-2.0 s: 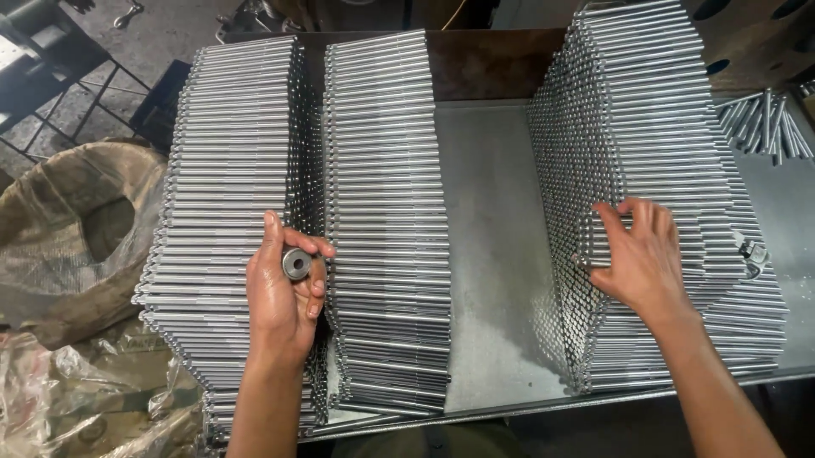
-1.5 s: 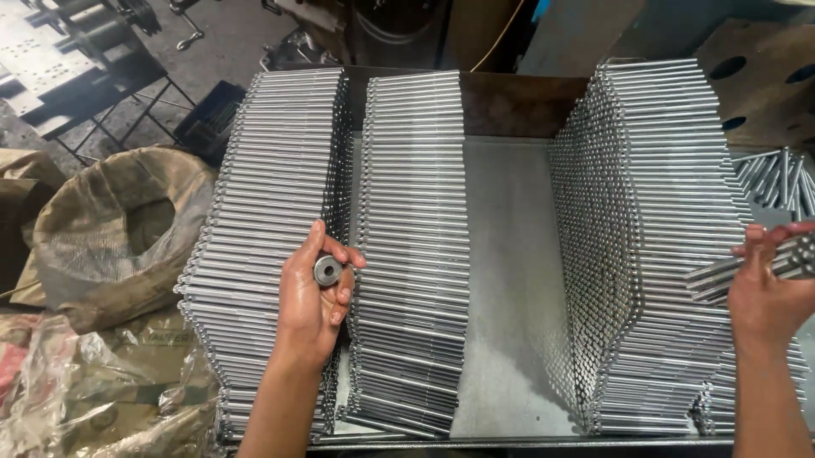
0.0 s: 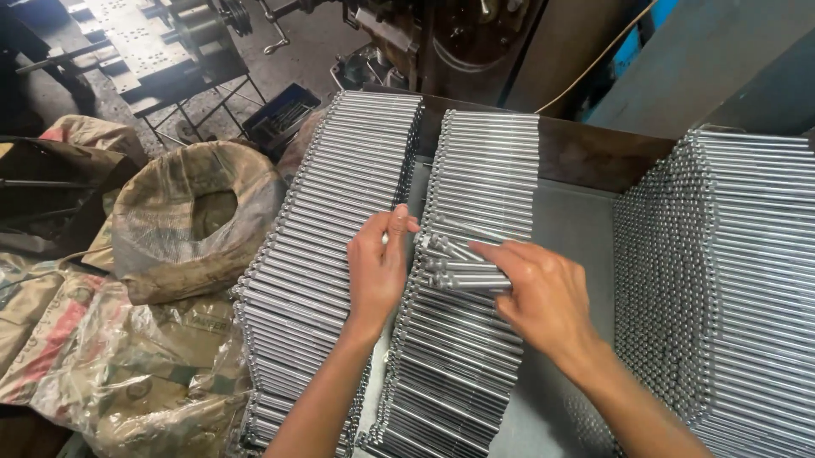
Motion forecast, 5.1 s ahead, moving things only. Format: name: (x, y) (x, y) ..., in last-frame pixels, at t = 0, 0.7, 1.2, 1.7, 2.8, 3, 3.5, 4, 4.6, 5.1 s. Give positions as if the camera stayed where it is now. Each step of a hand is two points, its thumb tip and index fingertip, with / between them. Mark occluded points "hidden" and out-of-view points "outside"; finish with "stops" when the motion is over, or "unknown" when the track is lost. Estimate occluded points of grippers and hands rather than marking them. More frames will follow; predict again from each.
small steel ring gauge: (386, 239) hidden hidden hidden (420, 295) hidden hidden hidden (402, 292) hidden
bunch of steel rods: (481, 266) (466, 303) (498, 267) (474, 328) (476, 317) (472, 321) (482, 309) (461, 332) (459, 321) (455, 327)
left hand: (401, 203)/(420, 238) (390, 231)/(416, 268) (362, 239)/(404, 269) (392, 239)/(414, 282) (409, 248)/(430, 285) (406, 250)/(429, 291) (352, 237)/(386, 266) (411, 260)/(427, 303) (386, 245)/(410, 285) (397, 252)/(419, 293)
right hand: (504, 296)/(474, 252) (484, 332)/(461, 294) (464, 288)/(462, 275) (466, 344)/(457, 336) (495, 351)/(473, 315) (489, 353)/(474, 329) (516, 323)/(482, 287) (481, 358)/(454, 339) (479, 338)/(454, 309) (462, 339)/(439, 320)

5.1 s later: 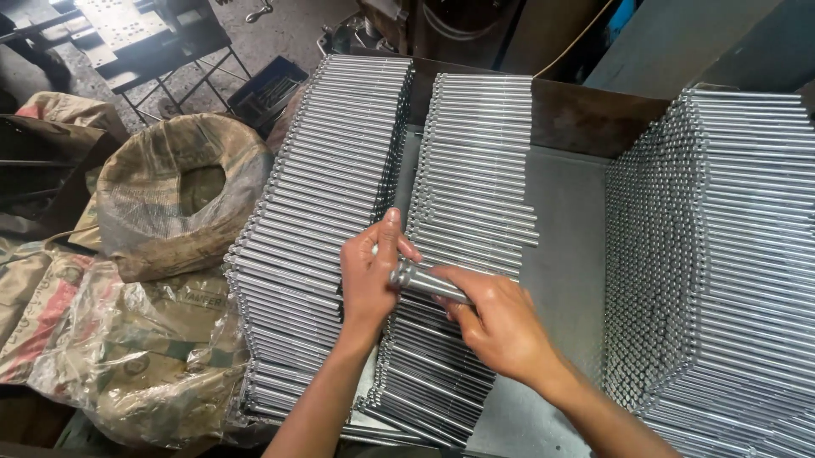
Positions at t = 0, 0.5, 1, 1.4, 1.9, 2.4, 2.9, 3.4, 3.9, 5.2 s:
small steel ring gauge: hidden hidden hidden hidden (409, 193) (408, 154) (408, 161) (407, 241) (400, 243) hidden
bunch of steel rods: (446, 286) (453, 284) (460, 267) (451, 273) hidden hidden hidden hidden hidden hidden
bunch of steel rods: hidden hidden hidden hidden hidden hidden hidden (750, 276) (719, 269) (468, 292)
left hand: (386, 210)/(409, 253) (400, 219)/(414, 266) (374, 203)/(405, 243) (388, 215)/(413, 255) (422, 192)/(409, 148) (429, 162)/(413, 123) (429, 158)/(414, 121) (400, 198)/(413, 225) (403, 250)/(404, 231) (393, 230)/(415, 271)
right hand: (452, 297)/(430, 281) (443, 302)/(426, 280) (457, 281)/(449, 260) (446, 288)/(434, 274) (467, 227)/(454, 197) (468, 185)/(531, 127) (548, 192)/(589, 140) (745, 268)/(787, 256) (680, 290)/(682, 243) (457, 323)/(464, 330)

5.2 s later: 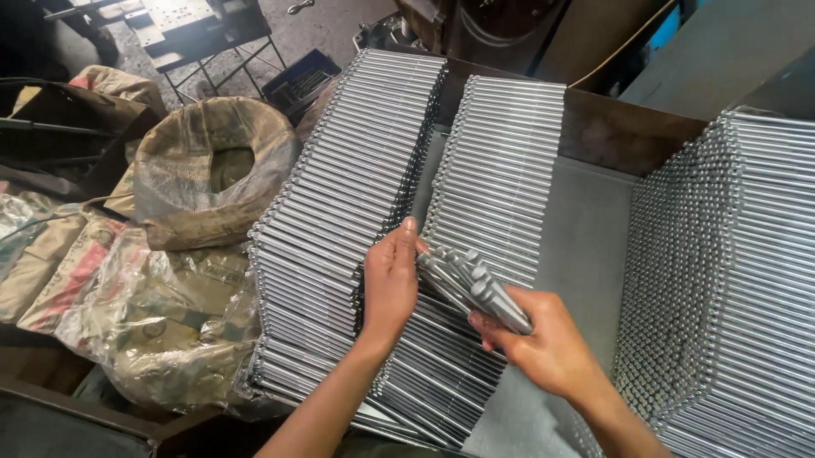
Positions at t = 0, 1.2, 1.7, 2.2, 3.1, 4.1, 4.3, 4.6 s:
small steel ring gauge: hidden (406, 253) (412, 263) (413, 268) (414, 277) (408, 271) (412, 272) (415, 267)
bunch of steel rods: (481, 293) (473, 288) (473, 286) (480, 270) (469, 291) (469, 283) (467, 286) (461, 283)
left hand: (413, 223)/(431, 266) (386, 209)/(409, 247) (406, 211)/(424, 254) (391, 184)/(417, 223) (417, 218)/(434, 264) (394, 204)/(418, 248) (404, 209)/(424, 257) (406, 213)/(424, 259)
right hand: (468, 321)/(474, 329) (509, 310)/(476, 276) (485, 316)/(466, 308) (514, 300)/(479, 253) (488, 313)/(460, 299) (462, 301)/(447, 289) (460, 292)/(452, 302) (454, 296)/(447, 286)

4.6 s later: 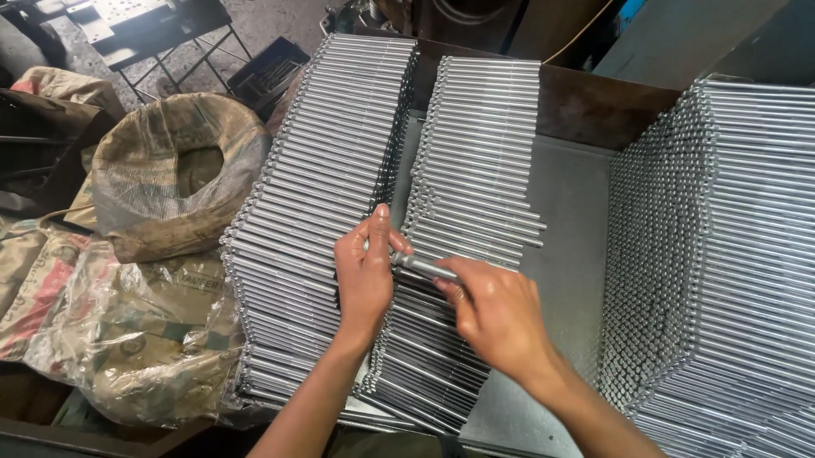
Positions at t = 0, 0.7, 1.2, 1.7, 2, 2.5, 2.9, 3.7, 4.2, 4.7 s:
small steel ring gauge: (395, 260) (395, 263) (396, 265) (394, 224) (393, 202) (405, 196) (414, 203) (391, 239) (374, 265) (360, 284)
bunch of steel rods: (443, 272) (468, 246) (444, 273) (454, 258) hidden hidden hidden hidden hidden hidden
bunch of steel rods: hidden hidden hidden hidden hidden hidden hidden (721, 212) (707, 219) outside
left hand: (382, 205)/(404, 251) (367, 197)/(397, 232) (385, 215)/(409, 253) (342, 193)/(378, 232) (418, 193)/(401, 154) (434, 195)/(411, 157) (437, 203)/(415, 164) (403, 204)/(408, 209) (364, 219)/(387, 254) (337, 230)/(373, 272)
right hand: (438, 286)/(430, 277) (459, 252)/(453, 243) (452, 289)/(423, 268) (459, 273)/(433, 251) (482, 233)/(544, 176) (460, 254)/(536, 178) (453, 248)/(535, 175) (714, 207)/(773, 195) (692, 232)/(685, 201) (813, 236)/outside

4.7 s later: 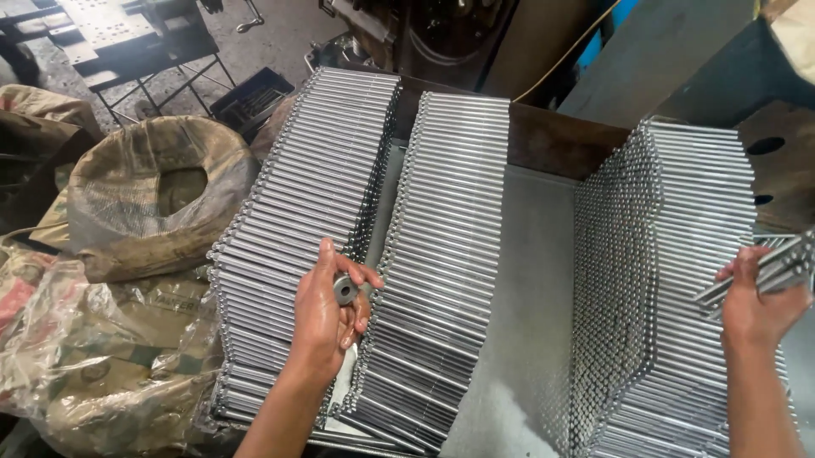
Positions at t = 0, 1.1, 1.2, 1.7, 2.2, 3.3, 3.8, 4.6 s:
small steel ring gauge: (345, 290) hidden hidden hidden hidden (340, 303) (359, 317) hidden
bunch of steel rods: (764, 272) (435, 328) (429, 326) (430, 301) (414, 334) (413, 341) (483, 219) (412, 320)
left hand: (324, 239)/(358, 278) (353, 245)/(379, 284) (358, 242)/(383, 284) (329, 227)/(357, 255) (345, 242)/(372, 279) (321, 248)/(351, 289) (382, 298)/(367, 265) (303, 262)/(342, 286)
right hand: (741, 244)/(748, 249) (448, 353)/(419, 326) (455, 352)/(425, 339) (476, 323)/(440, 280) (451, 365)/(423, 319) (434, 349)/(405, 314) (449, 221)/(443, 212) (460, 333)/(420, 306)

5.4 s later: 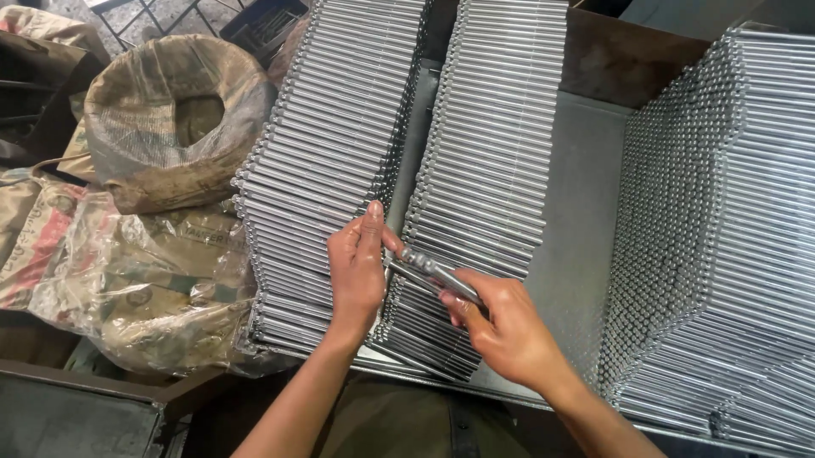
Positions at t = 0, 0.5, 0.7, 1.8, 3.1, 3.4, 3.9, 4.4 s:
small steel ring gauge: hidden hidden hidden hidden (400, 242) (405, 241) (405, 235) (391, 194)
bunch of steel rods: (446, 280) (426, 285) (430, 287) (425, 286) (529, 271) (534, 269) (540, 258) (446, 223)
left hand: (376, 205)/(402, 249) (373, 212)/(403, 250) (355, 202)/(390, 237) (377, 223)/(408, 258) (437, 233)/(414, 175) (436, 231)/(409, 174) (435, 232)/(412, 173) (372, 129)/(416, 172)
right hand: (452, 300)/(437, 294) (452, 300)/(426, 275) (460, 306)/(431, 275) (437, 297)/(424, 279) (535, 264)/(510, 276) (539, 260)/(517, 278) (550, 252)/(524, 248) (460, 233)/(445, 207)

